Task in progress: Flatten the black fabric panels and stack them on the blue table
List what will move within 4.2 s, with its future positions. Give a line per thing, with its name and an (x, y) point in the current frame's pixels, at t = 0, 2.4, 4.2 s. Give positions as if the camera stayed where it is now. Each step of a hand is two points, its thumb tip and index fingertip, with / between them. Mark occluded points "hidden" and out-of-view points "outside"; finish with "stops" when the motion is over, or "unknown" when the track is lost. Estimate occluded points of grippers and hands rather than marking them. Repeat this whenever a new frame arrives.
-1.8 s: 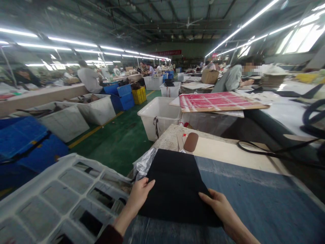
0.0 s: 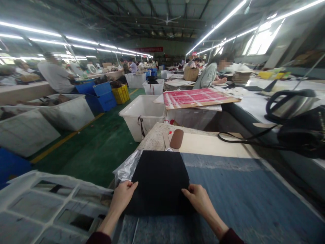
left hand: (137, 181)/(134, 190) outside (135, 195)/(133, 202)

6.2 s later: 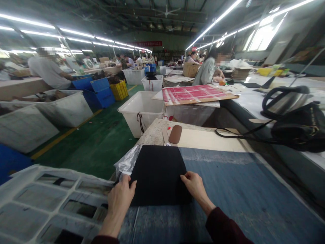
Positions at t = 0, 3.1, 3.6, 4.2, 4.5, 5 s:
black fabric panel: hidden (164, 226) (159, 178) stops
left hand: (134, 181)/(130, 182) (139, 199)/(136, 209) (136, 178)/(134, 185) (135, 176)/(134, 184) stops
right hand: (183, 175)/(184, 182) (193, 212)/(188, 213) (180, 177)/(185, 184) stops

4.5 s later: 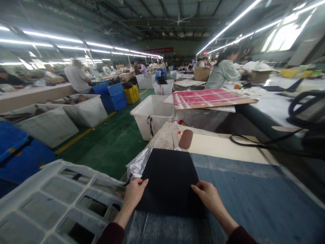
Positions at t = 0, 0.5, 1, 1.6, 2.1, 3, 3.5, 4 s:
left hand: (147, 179)/(145, 186) (148, 179)/(145, 186) (146, 179)/(144, 185) (146, 180)/(143, 185) (169, 201)/(170, 197) outside outside outside
right hand: (194, 185)/(197, 192) (195, 186)/(197, 192) (192, 186)/(196, 193) (192, 187)/(196, 193) (194, 189)/(198, 193) outside unknown

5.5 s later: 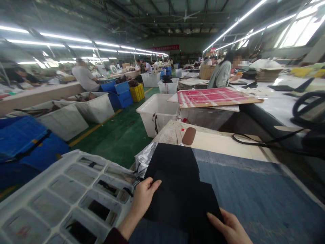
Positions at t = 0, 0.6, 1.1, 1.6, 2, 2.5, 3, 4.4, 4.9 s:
black fabric panel: (179, 207) (174, 173) (173, 174) (172, 171) stops
left hand: (159, 180)/(151, 190) (152, 170)/(150, 176) (151, 169)/(150, 174) (153, 169)/(151, 175) (153, 169)/(150, 175) (167, 178)/(169, 174) (171, 186)/(173, 181) outside unknown
right hand: (207, 213)/(202, 217) (192, 180)/(194, 188) (191, 182)/(197, 192) (193, 180)/(199, 190) (194, 180)/(199, 190) (193, 181)/(199, 190) (199, 232)/(203, 234) unknown

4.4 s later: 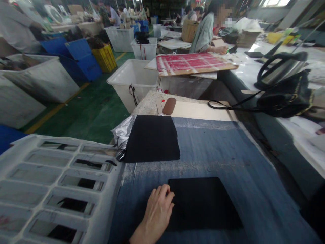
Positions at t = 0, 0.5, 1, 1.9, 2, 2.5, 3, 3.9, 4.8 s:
black fabric panel: hidden (201, 193) (158, 166) (154, 141) stops

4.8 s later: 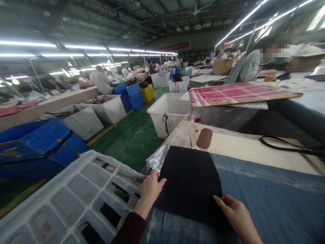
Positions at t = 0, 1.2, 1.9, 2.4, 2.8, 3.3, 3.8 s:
left hand: (164, 179)/(159, 177) (166, 174)/(165, 167) (166, 173)/(164, 172) (166, 171)/(163, 173) (166, 172)/(163, 174) (170, 171)/(170, 168) (179, 200)/(184, 195)
right hand: (215, 195)/(221, 209) (215, 195)/(221, 209) (215, 196)/(222, 210) (216, 196)/(222, 209) (216, 196)/(222, 208) (218, 196)/(223, 207) (222, 201)/(228, 209)

